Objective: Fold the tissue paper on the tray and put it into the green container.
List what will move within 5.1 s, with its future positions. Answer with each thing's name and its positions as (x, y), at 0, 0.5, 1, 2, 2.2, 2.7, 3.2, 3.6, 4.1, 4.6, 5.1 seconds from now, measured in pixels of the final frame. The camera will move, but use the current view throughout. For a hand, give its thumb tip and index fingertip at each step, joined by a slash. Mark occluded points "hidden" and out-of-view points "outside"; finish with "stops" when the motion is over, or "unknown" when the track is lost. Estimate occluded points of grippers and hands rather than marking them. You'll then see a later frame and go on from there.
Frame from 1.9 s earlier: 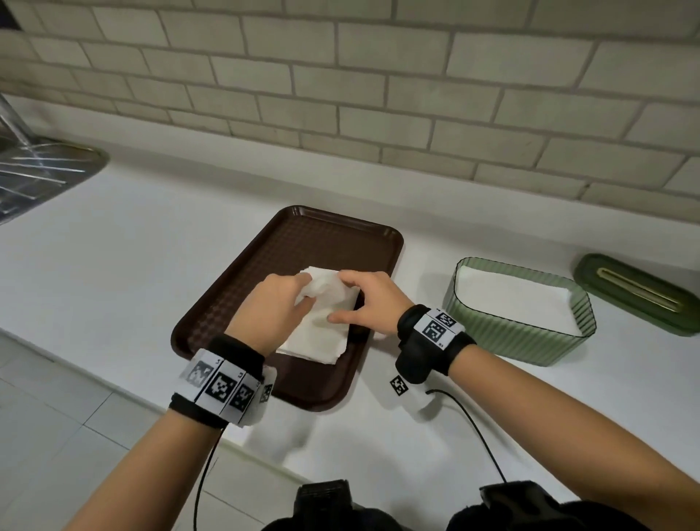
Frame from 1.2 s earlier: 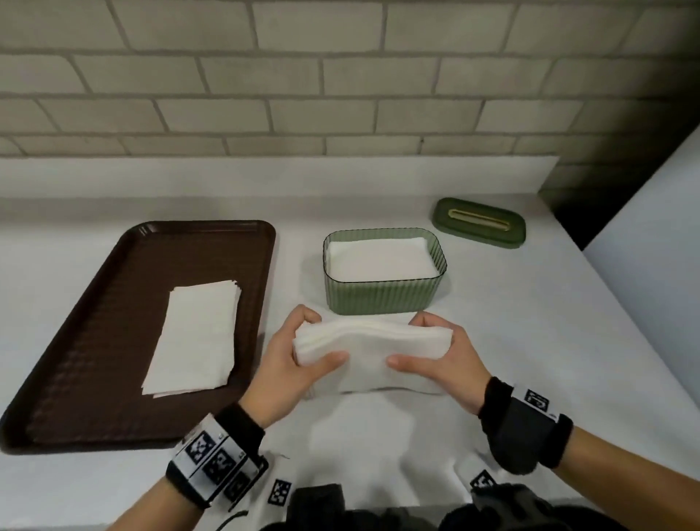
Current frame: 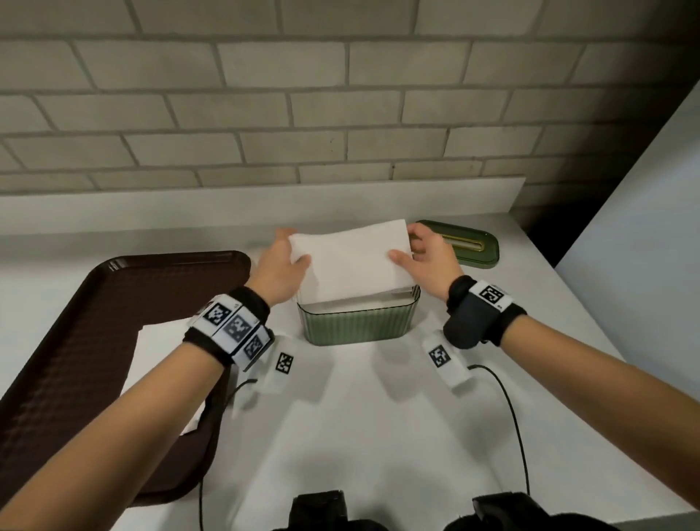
white tissue paper bunch: (352, 261) (358, 281) (356, 284) (357, 286) (357, 286) (357, 286) hidden hidden hidden hidden hidden
white tissue paper bunch: (159, 353) (159, 353) (159, 353) (158, 372) (145, 385) (185, 372) (358, 284) stops
left hand: (306, 253)/(297, 232) (321, 259)/(307, 244) (328, 305)/(311, 270) (175, 406)/(167, 364) (118, 384)/(137, 382) (168, 352)/(189, 331) (321, 275)/(305, 241) (323, 273)/(315, 262) (356, 310)/(340, 318) (343, 309)/(342, 254) (345, 311)/(342, 261)
right hand: (388, 253)/(397, 233) (393, 270)/(402, 249) (385, 302)/(393, 270) (209, 394)/(201, 379) (206, 383)/(181, 348) (265, 360)/(288, 291) (400, 267)/(411, 249) (392, 278)/(394, 278) (378, 307)/(394, 315) (379, 301)/(369, 254) (377, 306)/(367, 265)

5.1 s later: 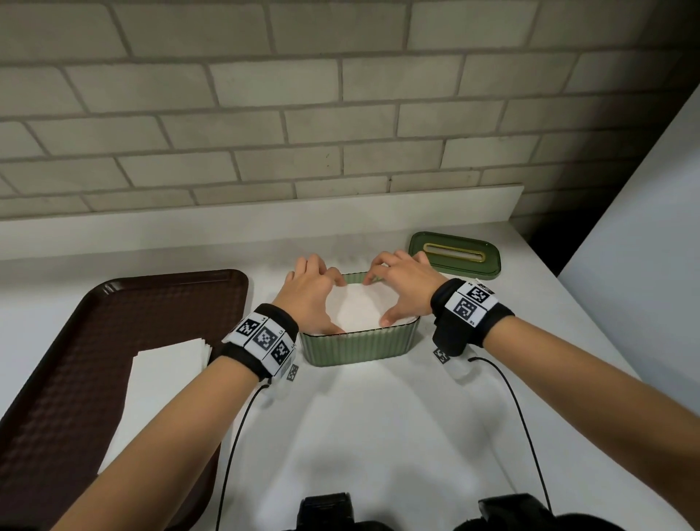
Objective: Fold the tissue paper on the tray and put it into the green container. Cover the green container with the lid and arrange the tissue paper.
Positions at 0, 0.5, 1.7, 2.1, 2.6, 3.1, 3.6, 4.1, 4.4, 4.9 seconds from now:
white tissue paper bunch: (358, 307) (362, 300) (362, 303) (362, 303) (362, 303) (362, 303) (339, 289) (337, 291) (340, 298) (351, 299)
green slotted lid: (455, 254) (455, 254) (447, 234) (367, 269) (357, 285) (351, 289) (355, 296) (355, 297) (357, 302) (360, 306)
left hand: (345, 331)/(342, 279) (344, 301)/(331, 285) (338, 294)/(327, 302) (337, 299)/(325, 298) (338, 297)/(336, 276) (341, 305)/(329, 280) (337, 334)/(317, 270) (337, 333)/(325, 260) (340, 344)/(329, 271) (369, 338)/(355, 263)
right hand: (379, 325)/(367, 282) (384, 288)/(392, 273) (442, 261)/(455, 235) (396, 305)/(367, 242) (387, 318)/(349, 273) (352, 284)/(355, 284) (346, 287)/(348, 288) (351, 289)/(351, 286) (355, 292)/(358, 291) (363, 296)/(366, 297)

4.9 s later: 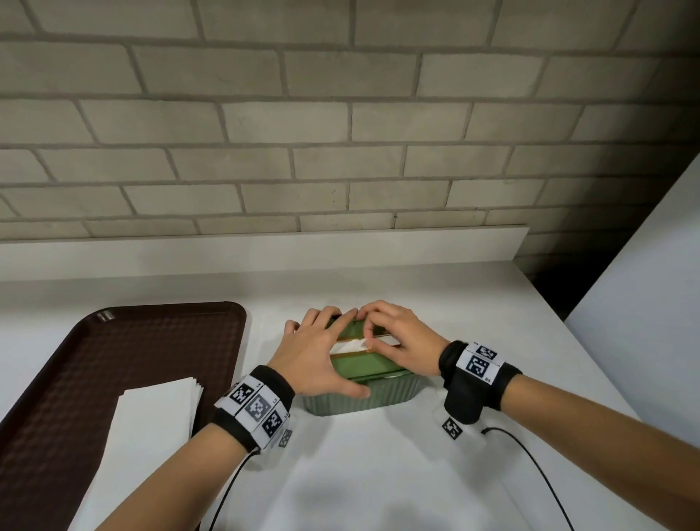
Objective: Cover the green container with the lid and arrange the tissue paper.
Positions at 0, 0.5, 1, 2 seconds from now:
white tissue paper bunch: (352, 346) (345, 344) (359, 336) (362, 332)
left hand: (370, 389)/(357, 306) (360, 378)/(346, 308) (356, 368)/(343, 314) (337, 340)/(327, 316)
right hand: (365, 341)/(368, 343) (358, 336)/(361, 337) (370, 309)/(372, 312) (384, 368)/(386, 307)

